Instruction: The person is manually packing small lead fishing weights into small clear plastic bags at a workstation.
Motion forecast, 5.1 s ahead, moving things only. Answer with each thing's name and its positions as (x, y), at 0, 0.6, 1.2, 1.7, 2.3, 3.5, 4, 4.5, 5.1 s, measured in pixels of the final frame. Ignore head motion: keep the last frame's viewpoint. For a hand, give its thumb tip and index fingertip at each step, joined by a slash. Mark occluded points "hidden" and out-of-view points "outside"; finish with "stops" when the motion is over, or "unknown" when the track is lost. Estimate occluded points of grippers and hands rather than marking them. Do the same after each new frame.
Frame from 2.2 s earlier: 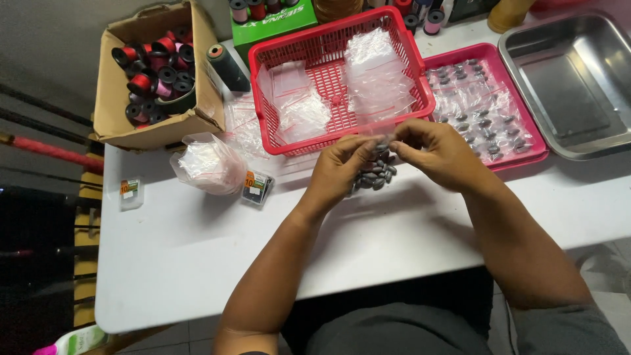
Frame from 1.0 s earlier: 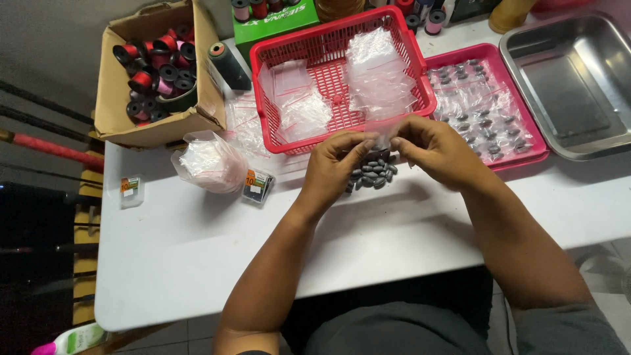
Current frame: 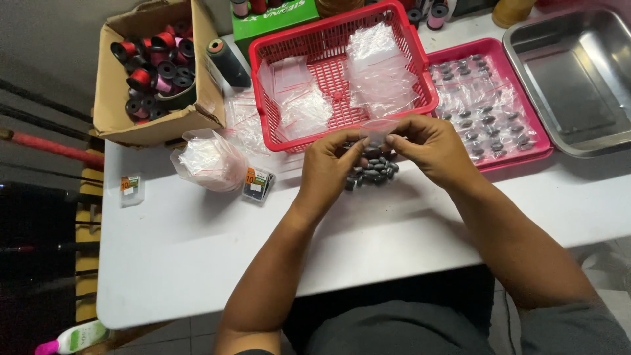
left hand: (367, 143)/(370, 134) (369, 137)/(370, 131) stops

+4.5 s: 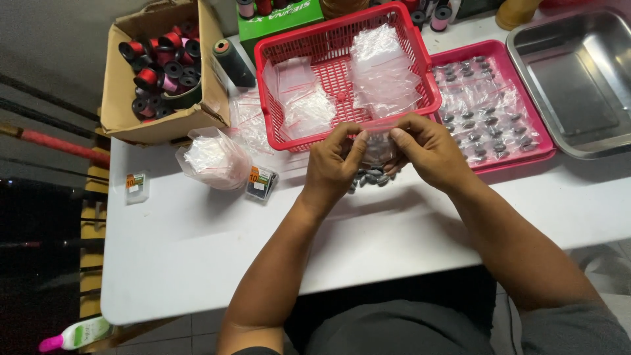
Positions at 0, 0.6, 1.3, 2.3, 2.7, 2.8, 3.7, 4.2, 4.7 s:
small clear zip bag with lead weights: (378, 144) (380, 144) (381, 145) (382, 143) (377, 134) (373, 130) (380, 136) stops
left hand: (366, 136)/(370, 135) (367, 134)/(370, 135) (369, 135)/(372, 136) (371, 135)/(373, 135) (358, 130)/(358, 131) (354, 128)/(355, 128) (377, 139)/(379, 135) (374, 139)/(376, 132) (371, 136)/(376, 132)
right hand: (395, 131)/(388, 136) (395, 131)/(388, 129) (393, 132)/(389, 131) (399, 129)/(391, 131) (402, 127)/(401, 111) (398, 131)/(393, 121) (391, 130)/(388, 128) (389, 129)/(383, 129) (380, 140)/(379, 134)

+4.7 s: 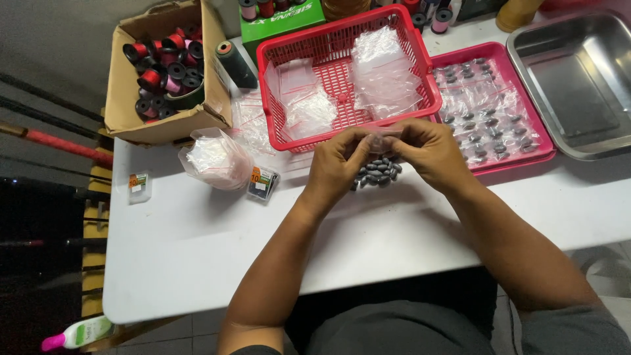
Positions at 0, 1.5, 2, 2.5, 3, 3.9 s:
left hand: (372, 137)/(376, 132) (376, 138)/(380, 135) (368, 135)/(373, 133) (371, 135)/(374, 135) (378, 146)/(372, 129) (385, 155)/(385, 150)
right hand: (381, 141)/(379, 135) (391, 135)/(387, 132) (391, 129)/(385, 130) (392, 129)/(388, 130) (400, 125)/(396, 126) (401, 120)/(398, 119)

